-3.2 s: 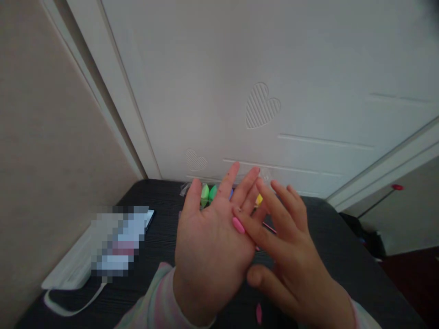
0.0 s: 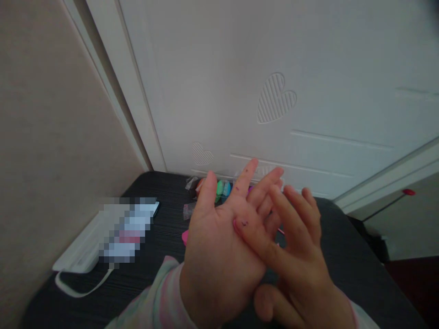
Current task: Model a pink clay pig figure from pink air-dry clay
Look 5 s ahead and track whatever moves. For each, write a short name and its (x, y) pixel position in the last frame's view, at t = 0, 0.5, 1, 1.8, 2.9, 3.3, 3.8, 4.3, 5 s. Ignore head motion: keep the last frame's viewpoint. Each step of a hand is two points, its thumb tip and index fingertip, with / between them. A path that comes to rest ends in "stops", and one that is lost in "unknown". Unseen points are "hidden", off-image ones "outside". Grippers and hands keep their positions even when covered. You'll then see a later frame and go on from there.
small oblong pink clay piece: (236, 226) (239, 230) (257, 245) (315, 229) (318, 235) (318, 236) (321, 240) (323, 242) (324, 247)
left hand: (216, 172)/(257, 159) (212, 173)/(257, 151) (205, 183)/(250, 154) (297, 224)/(309, 237) (304, 229)/(317, 235) (295, 223)/(320, 233) (302, 230)/(320, 239) (299, 230)/(332, 241) (289, 223)/(320, 236)
right hand: (248, 320)/(233, 226) (274, 300)/(258, 222) (260, 252)/(254, 242) (307, 240)/(321, 222) (311, 237)/(317, 236) (309, 233)/(319, 239) (308, 235)/(311, 242) (304, 236)/(313, 239) (303, 245)/(311, 244)

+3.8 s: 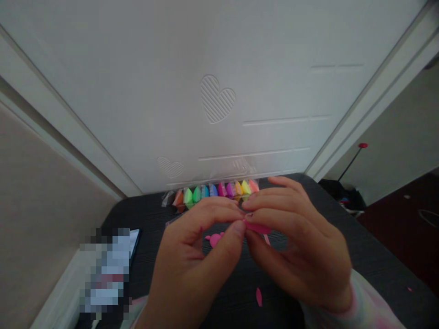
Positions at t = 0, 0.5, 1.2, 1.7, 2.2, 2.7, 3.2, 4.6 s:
small oblong pink clay piece: (257, 228) (258, 229) (262, 233) (254, 222) (252, 217) (249, 216) (251, 212) (241, 233)
left hand: (244, 222)/(255, 227) (241, 223)/(262, 226) (234, 219)/(255, 224) (242, 221)/(251, 218) (235, 215)/(246, 214) (233, 210)/(245, 207) (239, 214)/(250, 211) (224, 244)/(217, 233)
right hand: (249, 226)/(246, 233) (247, 227)/(247, 229) (250, 235)/(248, 235) (248, 232)/(243, 219) (252, 229)/(249, 216) (251, 224)/(247, 213) (250, 223)/(245, 202) (242, 238)/(242, 231)

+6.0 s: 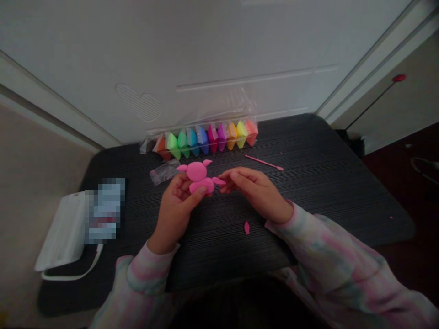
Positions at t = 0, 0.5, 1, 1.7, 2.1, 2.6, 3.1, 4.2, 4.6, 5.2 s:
left hand: (207, 188)/(201, 173) (207, 188)/(202, 175) (208, 189)/(202, 173) (211, 190)/(205, 173) (213, 191)/(207, 175) (211, 191)/(207, 178) stops
right hand: (229, 175)/(218, 179) (225, 182)/(219, 179) (225, 179)/(220, 179) (224, 181)/(221, 190) (225, 180)/(218, 182) (221, 186)/(221, 186) (221, 188)/(222, 189) (225, 183)/(222, 179) (223, 191)/(218, 180) (223, 190)/(218, 185)

